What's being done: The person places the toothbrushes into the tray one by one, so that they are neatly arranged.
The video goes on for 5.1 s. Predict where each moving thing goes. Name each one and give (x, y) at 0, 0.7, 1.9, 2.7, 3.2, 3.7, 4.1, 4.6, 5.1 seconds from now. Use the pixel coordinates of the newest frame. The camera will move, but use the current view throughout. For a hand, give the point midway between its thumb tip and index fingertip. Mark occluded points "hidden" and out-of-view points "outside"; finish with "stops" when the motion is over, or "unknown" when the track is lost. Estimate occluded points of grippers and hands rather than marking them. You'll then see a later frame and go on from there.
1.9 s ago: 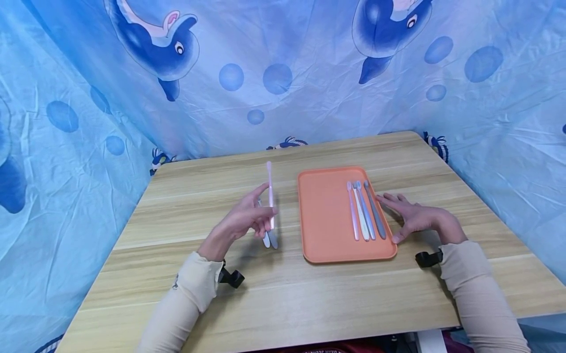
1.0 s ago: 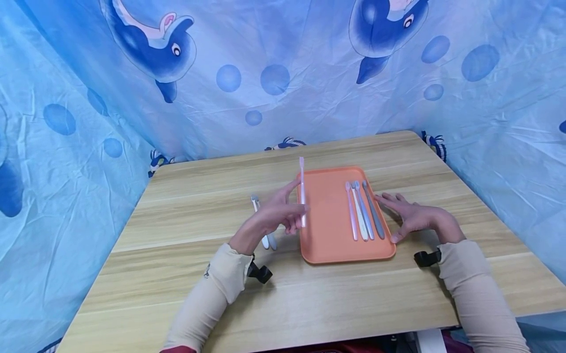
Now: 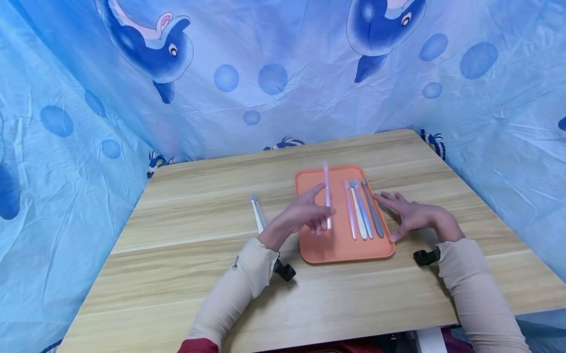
pink toothbrush: (328, 195) (339, 202) (344, 212) stops
left hand: (327, 198) (340, 204) (344, 212) (342, 201) (340, 190) (319, 182) (295, 181) (265, 184) (248, 186)

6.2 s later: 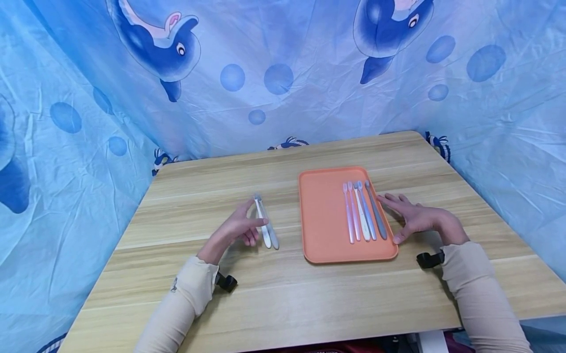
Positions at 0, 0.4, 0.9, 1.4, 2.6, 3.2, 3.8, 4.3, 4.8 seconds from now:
white toothbrush: (263, 222) (263, 222) (263, 222) (262, 221) (251, 222) (251, 221) (251, 215) (255, 209) (264, 203)
left hand: (254, 210) (255, 215) (255, 217) (256, 219) (247, 222) (247, 222) (248, 214) (252, 208) (262, 201)

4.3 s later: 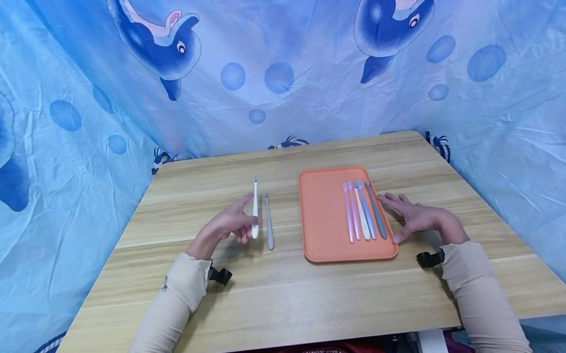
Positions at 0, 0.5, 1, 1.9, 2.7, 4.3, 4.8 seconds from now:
white toothbrush: (256, 208) (265, 202) (278, 196) (304, 194) (330, 197) (340, 210) (343, 212)
left hand: (252, 207) (262, 200) (276, 195) (304, 192) (329, 195) (345, 216) (345, 215)

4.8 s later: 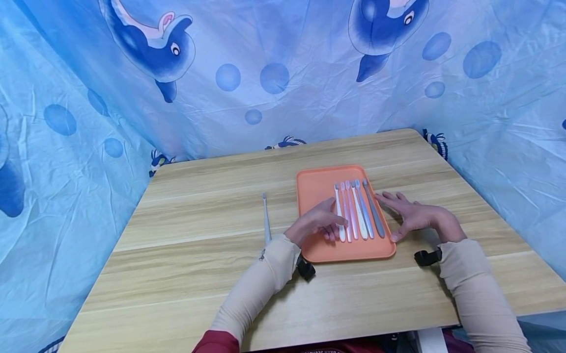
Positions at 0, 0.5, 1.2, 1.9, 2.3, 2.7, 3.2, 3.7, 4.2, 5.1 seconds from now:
left hand: (342, 215) (342, 213) (337, 193) (307, 185) (286, 182) (271, 184) (258, 191) (254, 203) (255, 212) (255, 219)

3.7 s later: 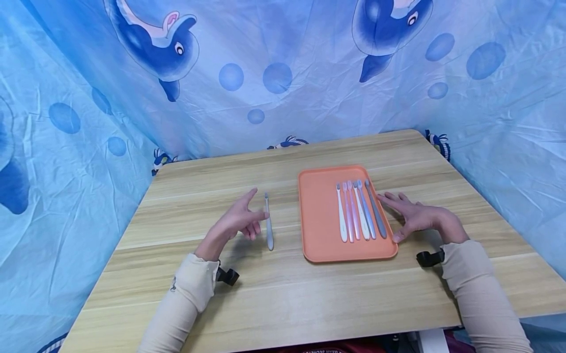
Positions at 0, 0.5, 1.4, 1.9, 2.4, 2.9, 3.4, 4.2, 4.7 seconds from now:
light gray toothbrush: (269, 222) (269, 222) (269, 222) (269, 222) (268, 222) (270, 221) (269, 222) (271, 214) (273, 204)
left hand: (257, 202) (257, 212) (257, 218) (259, 220) (262, 221) (266, 222) (266, 222) (269, 213) (271, 204)

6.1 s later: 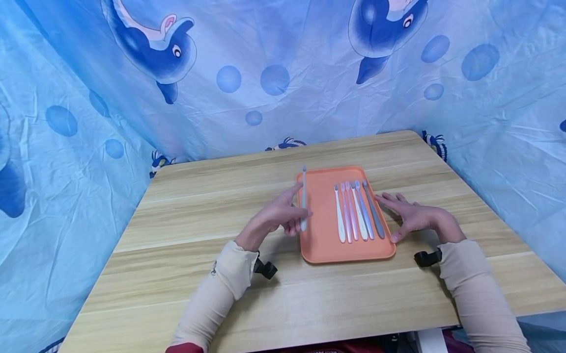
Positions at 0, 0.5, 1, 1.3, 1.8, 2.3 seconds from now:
light gray toothbrush: (304, 199) (319, 202) (330, 204) (332, 205) (332, 210) (333, 212)
left hand: (303, 198) (319, 200) (329, 202) (333, 204) (335, 210) (332, 214)

